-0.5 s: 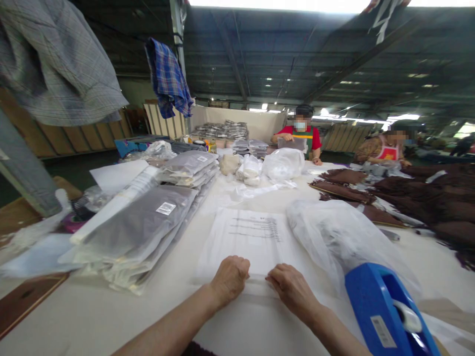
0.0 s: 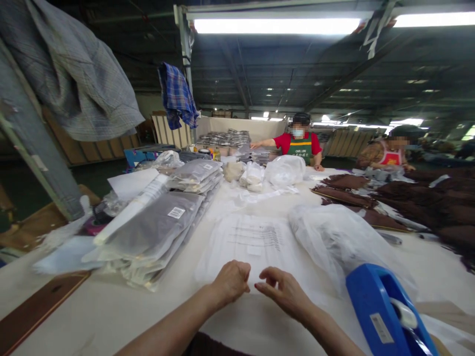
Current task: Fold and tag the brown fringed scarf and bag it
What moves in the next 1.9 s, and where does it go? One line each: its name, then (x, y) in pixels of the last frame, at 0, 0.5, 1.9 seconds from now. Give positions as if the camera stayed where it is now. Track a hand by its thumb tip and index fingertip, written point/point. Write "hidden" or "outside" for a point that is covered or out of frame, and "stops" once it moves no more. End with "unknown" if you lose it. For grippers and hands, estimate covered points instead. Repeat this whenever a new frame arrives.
translucent plastic bag with printed text: (251, 251) (249, 255) (250, 264)
left hand: (249, 291)/(245, 285) (248, 304)/(246, 291) (185, 273)/(193, 274)
right hand: (260, 287)/(262, 284) (257, 285)/(257, 294) (326, 306)/(312, 301)

